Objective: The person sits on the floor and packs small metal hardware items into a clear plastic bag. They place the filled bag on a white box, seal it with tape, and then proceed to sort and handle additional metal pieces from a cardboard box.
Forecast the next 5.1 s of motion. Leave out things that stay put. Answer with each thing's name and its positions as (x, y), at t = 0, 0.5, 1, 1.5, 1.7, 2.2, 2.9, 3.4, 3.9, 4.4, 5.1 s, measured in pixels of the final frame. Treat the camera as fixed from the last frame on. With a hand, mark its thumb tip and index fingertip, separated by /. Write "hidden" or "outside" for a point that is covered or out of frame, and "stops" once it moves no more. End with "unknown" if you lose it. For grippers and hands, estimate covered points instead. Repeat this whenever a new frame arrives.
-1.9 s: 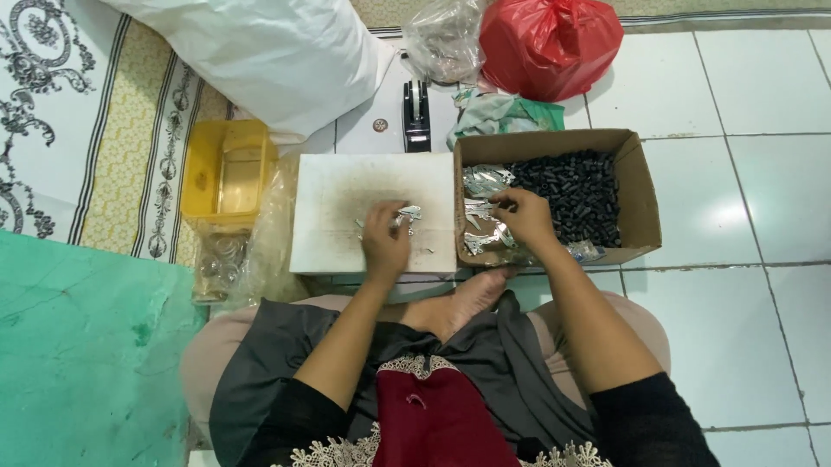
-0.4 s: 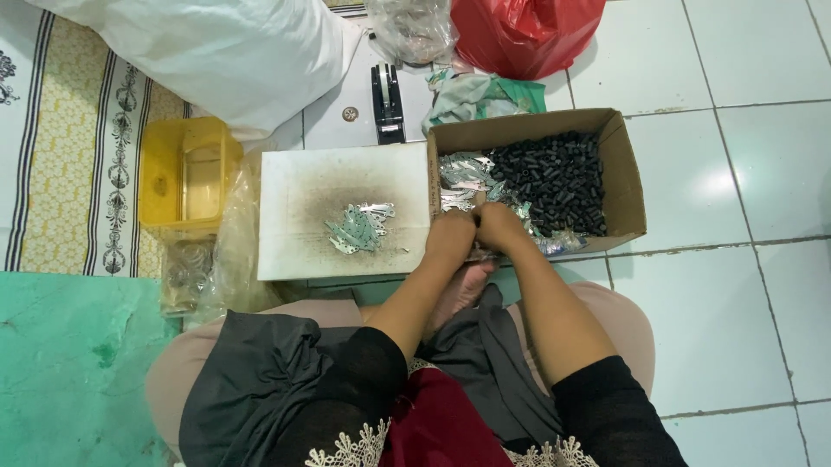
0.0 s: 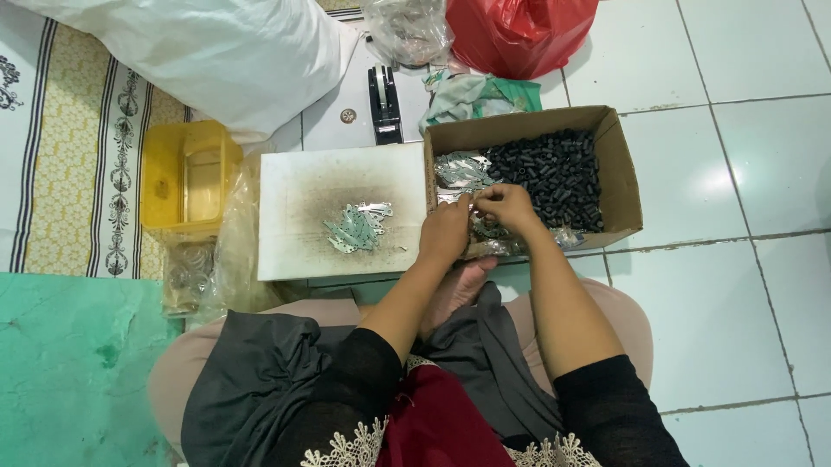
small clear plastic bag: hidden hidden hidden hidden hidden hidden hidden hidden (209, 266) (264, 278) (291, 260)
few flat silver metal pieces: (467, 200) (462, 202) (388, 213) hidden hidden hidden hidden hidden hidden hidden hidden
left hand: (459, 218)/(465, 203) (462, 212)/(459, 200) (384, 227)/(381, 214) (284, 266)/(280, 248) (224, 269)/(218, 254) (234, 257)/(208, 234) (221, 244)/(212, 240) (206, 232)/(218, 246) (188, 245)/(208, 265) (259, 282)/(245, 276) (270, 272)/(252, 262)
right hand: (476, 202)/(479, 199) (459, 192)/(465, 186) (384, 204)/(394, 191) (348, 221)/(357, 202) (322, 218)/(327, 204) (239, 257)/(221, 231) (249, 246)/(231, 219) (245, 232)/(235, 204) (268, 243)/(268, 226) (299, 264)/(301, 259) (287, 302)/(289, 262)

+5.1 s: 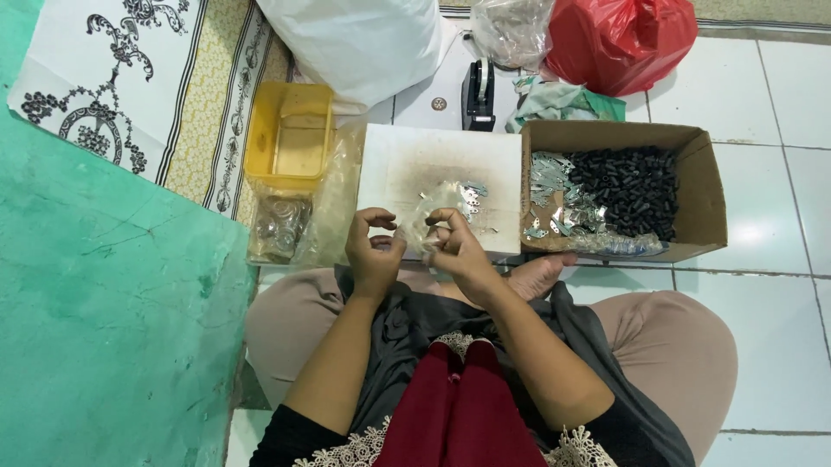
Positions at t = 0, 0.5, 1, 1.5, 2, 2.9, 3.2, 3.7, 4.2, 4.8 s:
small clear plastic bag: (426, 223) (434, 245) (395, 242) (433, 248) (398, 231) (418, 206) (410, 206) (413, 210) (421, 207) (413, 211)
bunch of flat silver metal pieces: (464, 197) (464, 197) (464, 197) (464, 197) (464, 197) (448, 194) (448, 193) (445, 193) (434, 173) (409, 192)
left hand: (396, 233)/(389, 219) (435, 275)/(432, 252) (382, 227)/(371, 219) (438, 266)/(428, 257) (369, 229)/(377, 227) (400, 209)/(412, 216) (401, 214)/(408, 201) (401, 213)/(410, 203) (421, 216)/(417, 195) (416, 209)/(412, 193)
right hand: (422, 261)/(429, 224) (436, 229)/(462, 188) (404, 255)/(419, 198) (432, 237)/(441, 196) (415, 245)/(412, 217) (450, 211)/(463, 198) (451, 208)/(458, 202) (450, 197)/(456, 189) (444, 177)/(447, 163) (419, 202)/(421, 195)

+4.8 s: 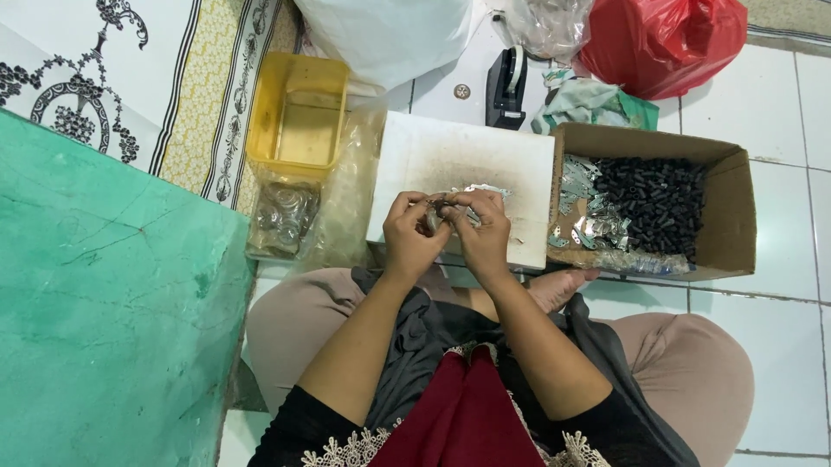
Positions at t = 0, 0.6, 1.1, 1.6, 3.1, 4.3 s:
small clear plastic bag: (438, 218) (438, 218) (434, 211) (429, 211) (447, 213) (429, 202)
small bunch of flat metal pieces: hidden hidden hidden (458, 204) (470, 176) hidden
left hand: (441, 216)/(438, 198) (439, 222)/(442, 200) (432, 219)/(437, 191) (413, 214)/(424, 193) (451, 221)/(442, 188) (424, 211)/(419, 180)
right hand: (445, 208)/(449, 201) (447, 204)/(456, 179) (450, 205)/(456, 193) (455, 220)/(464, 191) (469, 181)/(479, 164) (493, 204)/(494, 183)

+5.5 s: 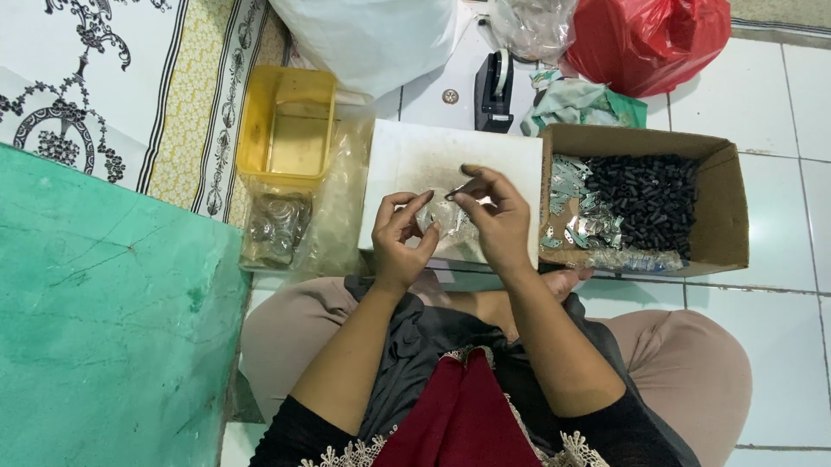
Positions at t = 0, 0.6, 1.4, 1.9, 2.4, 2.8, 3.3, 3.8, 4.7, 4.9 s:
small stack of flat metal pieces: hidden (465, 207) (460, 220) (483, 185) (449, 195) (433, 203) (428, 198) (436, 208) (428, 205) (426, 204)
right hand: (453, 195)/(466, 167) (469, 213)/(461, 193) (467, 229)/(467, 219) (490, 174)/(501, 169) (444, 196)/(460, 191) (432, 206)/(440, 201) (430, 204)/(440, 200) (453, 214)/(449, 207) (437, 201)/(433, 194) (440, 202)/(444, 177)

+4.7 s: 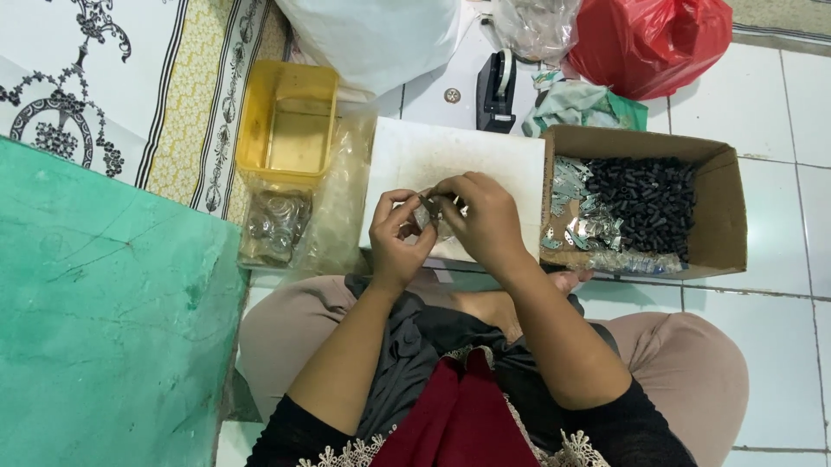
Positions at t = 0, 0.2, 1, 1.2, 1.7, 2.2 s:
small clear plastic bag: (427, 215) (428, 215) (414, 211) (410, 212) (403, 214) (408, 209)
left hand: (430, 221)/(427, 191) (429, 217)/(425, 189) (400, 204)/(383, 177) (391, 199)/(389, 193) (390, 201)/(385, 198) (395, 199)/(378, 184)
right hand: (440, 200)/(437, 193) (444, 201)/(448, 175) (461, 216)/(455, 205) (450, 219)/(444, 208) (439, 231)/(440, 222) (441, 237)/(436, 221)

